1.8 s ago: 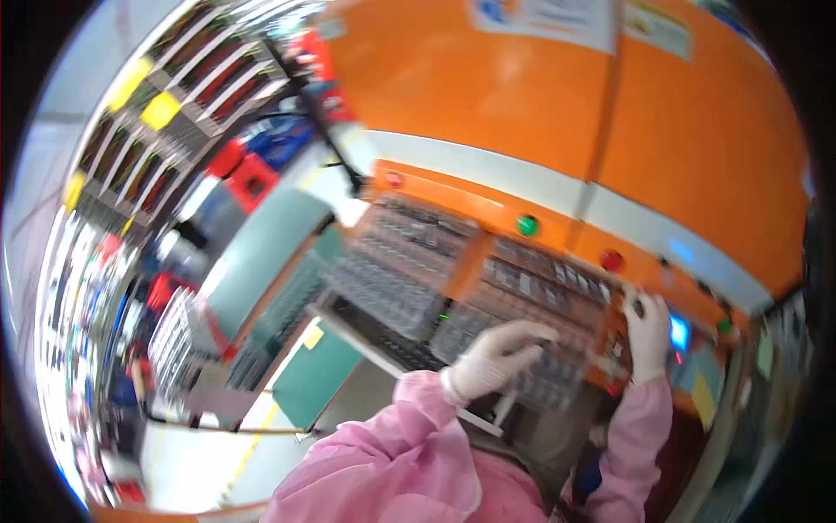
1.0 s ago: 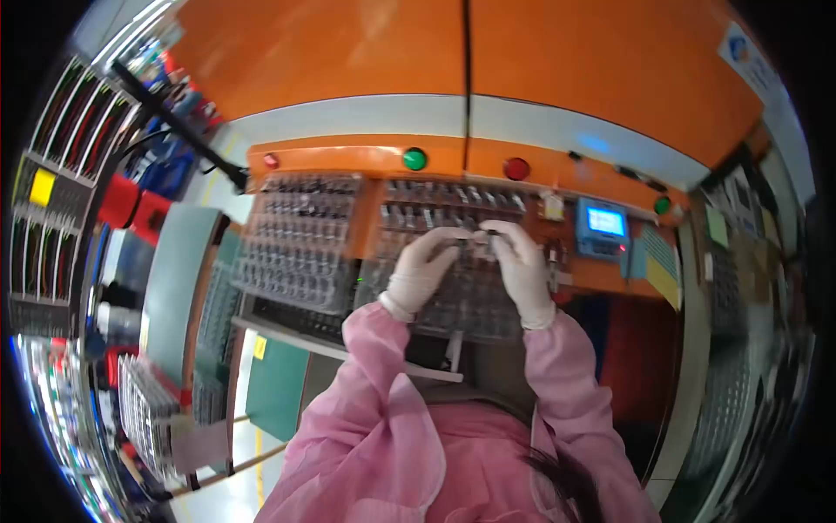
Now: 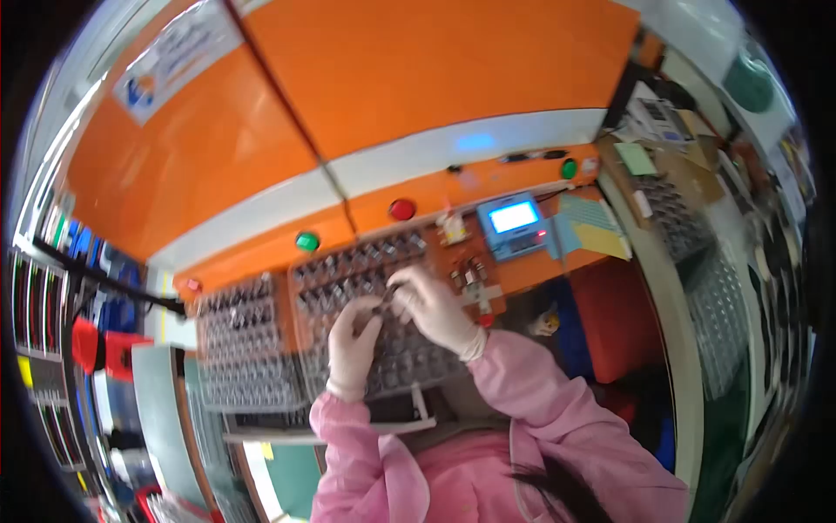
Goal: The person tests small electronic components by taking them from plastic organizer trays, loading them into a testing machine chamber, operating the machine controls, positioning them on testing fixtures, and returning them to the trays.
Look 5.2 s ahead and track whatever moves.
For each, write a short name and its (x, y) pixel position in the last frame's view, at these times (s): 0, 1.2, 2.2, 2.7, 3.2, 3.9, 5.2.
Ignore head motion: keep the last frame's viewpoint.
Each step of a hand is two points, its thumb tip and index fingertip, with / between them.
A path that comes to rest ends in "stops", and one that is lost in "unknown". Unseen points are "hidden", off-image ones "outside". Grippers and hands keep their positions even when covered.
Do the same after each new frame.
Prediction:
black stemmed earbud: (379, 309) (381, 305) (418, 339) (417, 337) (414, 336) (409, 333) (370, 345)
black stemmed earbud: (391, 292) (381, 284) (413, 309) (413, 308) (411, 308) (406, 304) (395, 341)
left hand: (375, 323)/(377, 306) (379, 318)/(375, 303) (411, 354)/(402, 332) (414, 353)/(403, 329) (410, 351)/(401, 327) (409, 349)/(398, 324) (367, 352)/(363, 329)
right hand: (400, 292)/(393, 284) (389, 291)/(396, 279) (417, 321)/(424, 292) (419, 320)/(423, 293) (416, 321)/(419, 293) (410, 316)/(414, 290) (394, 351)/(392, 332)

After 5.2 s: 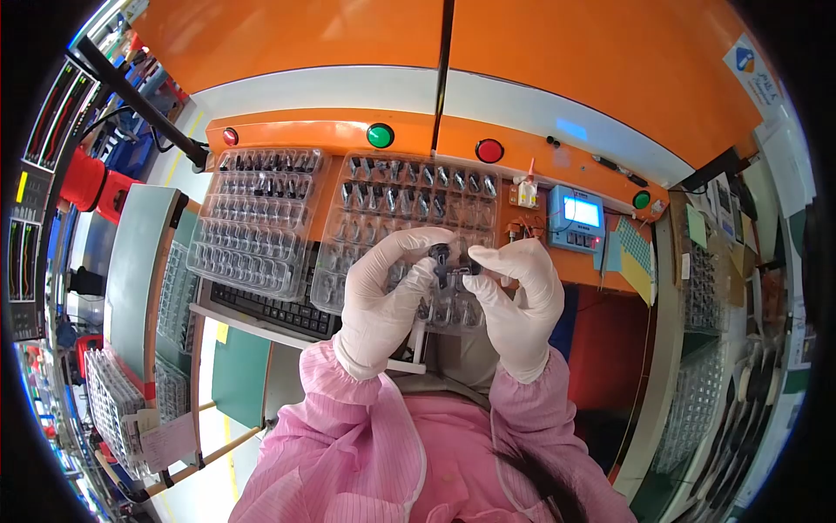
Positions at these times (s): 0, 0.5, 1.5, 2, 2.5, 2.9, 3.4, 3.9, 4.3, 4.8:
black stemmed earbud: (440, 260) (310, 221) (269, 25) (268, 23) (267, 25) (265, 18) outside (304, 6) (306, 5) (300, 10)
black stemmed earbud: (470, 268) (549, 246) (391, 35) (355, 4) stops
left hand: (434, 267)/(440, 240) (308, 228)/(317, 195) (270, 32)/(268, 31) (265, 33)/(264, 30) (262, 35)/(260, 33) (261, 26)/(263, 24) outside (298, 9)/(299, 5) (303, 4)/(307, 0) outside
right hand: (463, 278)/(479, 256) (547, 256)/(543, 232) outside outside/(364, 1) (345, 1)/(364, 2) outside outside outside outside outside

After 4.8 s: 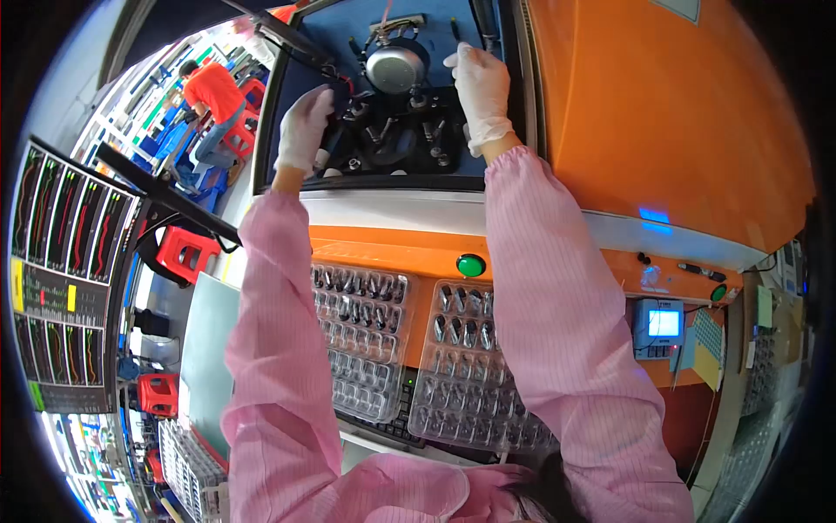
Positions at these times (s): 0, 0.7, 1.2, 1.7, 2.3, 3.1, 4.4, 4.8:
black stemmed earbud: hidden hidden hidden hidden hidden hidden (590, 441) (584, 483)
left hand: (325, 95)/(331, 96) (300, 246)/(294, 232) (512, 409)/(505, 367) (326, 326)/(326, 317) (312, 296)/(312, 277) (334, 338)/(334, 317) (574, 436)/(589, 415) (576, 485)/(591, 470)
right hand: (457, 47)/(447, 64) (475, 270)/(483, 250) (483, 415)/(482, 389) (610, 493)/(605, 473) (685, 439)/(670, 427) (671, 409)/(663, 404) (597, 438)/(609, 436) (590, 479)/(599, 478)

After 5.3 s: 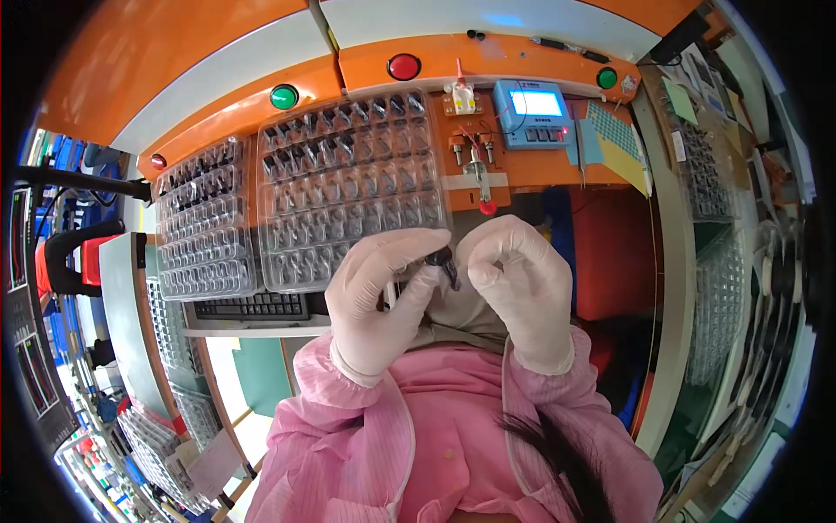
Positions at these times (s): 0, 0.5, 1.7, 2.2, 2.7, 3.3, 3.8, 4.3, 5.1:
black stemmed earbud: (444, 264) (444, 266) (446, 263) (440, 269) (481, 86) (463, 88) (465, 96) stops
black stemmed earbud: hidden hidden hidden hidden hidden hidden (331, 147) (345, 137) (338, 127)
left hand: (431, 272)/(433, 241) (433, 271)/(433, 243) (439, 275)/(440, 248) (443, 273)/(438, 237) (391, 223)/(391, 186) (227, 194)/(220, 167) (318, 135)/(319, 125) (347, 145)/(339, 135) (340, 134)/(342, 114)
right hand: (470, 274)/(472, 267) (456, 277)/(462, 276) (445, 277)/(463, 269) (448, 270)/(444, 232) (485, 90)/(494, 85) (465, 96)/(481, 93) (485, 126)/(495, 120) (479, 171)/(489, 166) (490, 189)/(506, 191)

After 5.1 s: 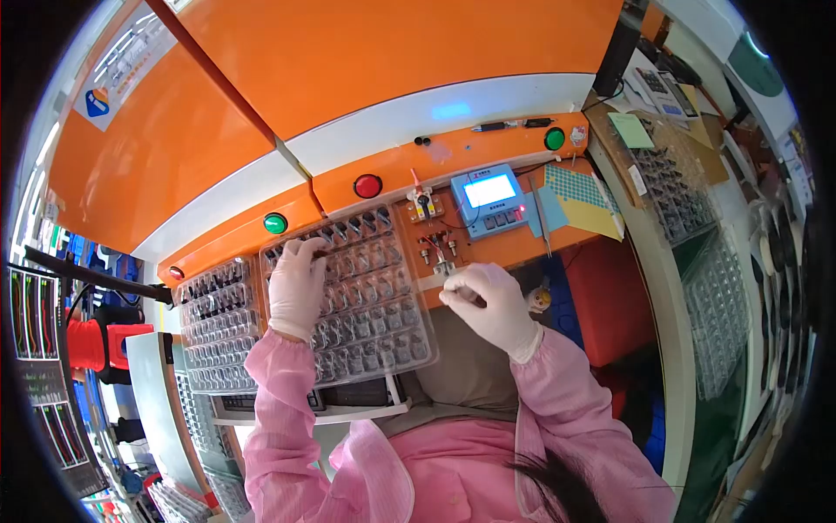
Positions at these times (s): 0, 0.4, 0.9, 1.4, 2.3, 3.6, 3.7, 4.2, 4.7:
black stemmed earbud: (320, 254) (336, 296) (369, 311) (385, 315) (347, 325) (379, 344) (378, 346) (386, 347) (335, 322)
left hand: (322, 259)/(321, 242) (334, 302)/(345, 279) (366, 320)/(380, 294) (377, 322)/(375, 296) (340, 330)/(341, 306) (373, 350)/(369, 333) (372, 353)/(368, 335) (381, 354)/(379, 339) (336, 328)/(332, 310)
right hand: (444, 292)/(459, 291) (441, 274)/(448, 269) (442, 264)/(447, 263) (448, 283)/(452, 284) (425, 242)/(437, 278) (392, 367)/(403, 359) (388, 366)/(398, 359) (392, 361)/(403, 358) (409, 307)/(412, 297)

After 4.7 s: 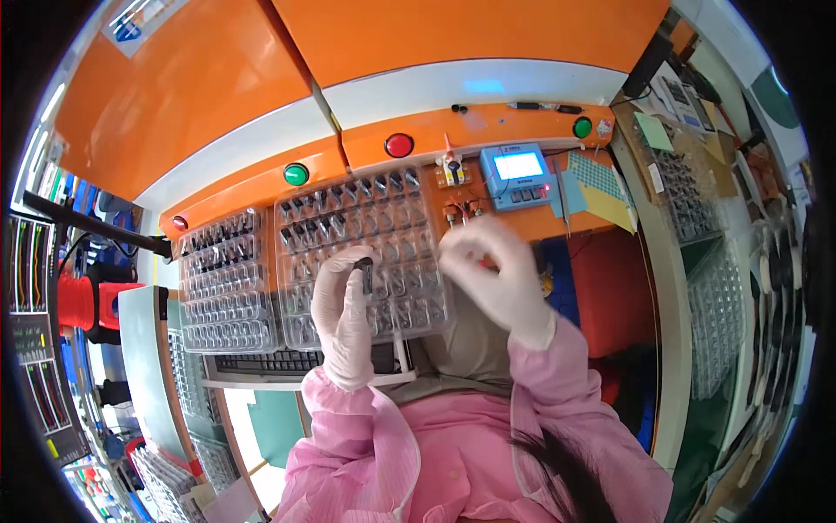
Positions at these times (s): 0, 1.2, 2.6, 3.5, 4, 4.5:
black stemmed earbud: (453, 169) (486, 228) (472, 184) (492, 224) (486, 190) hidden
black stemmed earbud: (366, 272) (454, 164) (455, 164) (455, 164) (455, 165) hidden
left hand: (367, 278)/(366, 259) (455, 169)/(453, 159) stops
right hand: (446, 263)/(452, 252) (492, 220)/(481, 213) (484, 180)/(472, 184) (503, 217)/(490, 208) (498, 188)/(484, 186) (487, 223)/(485, 209)

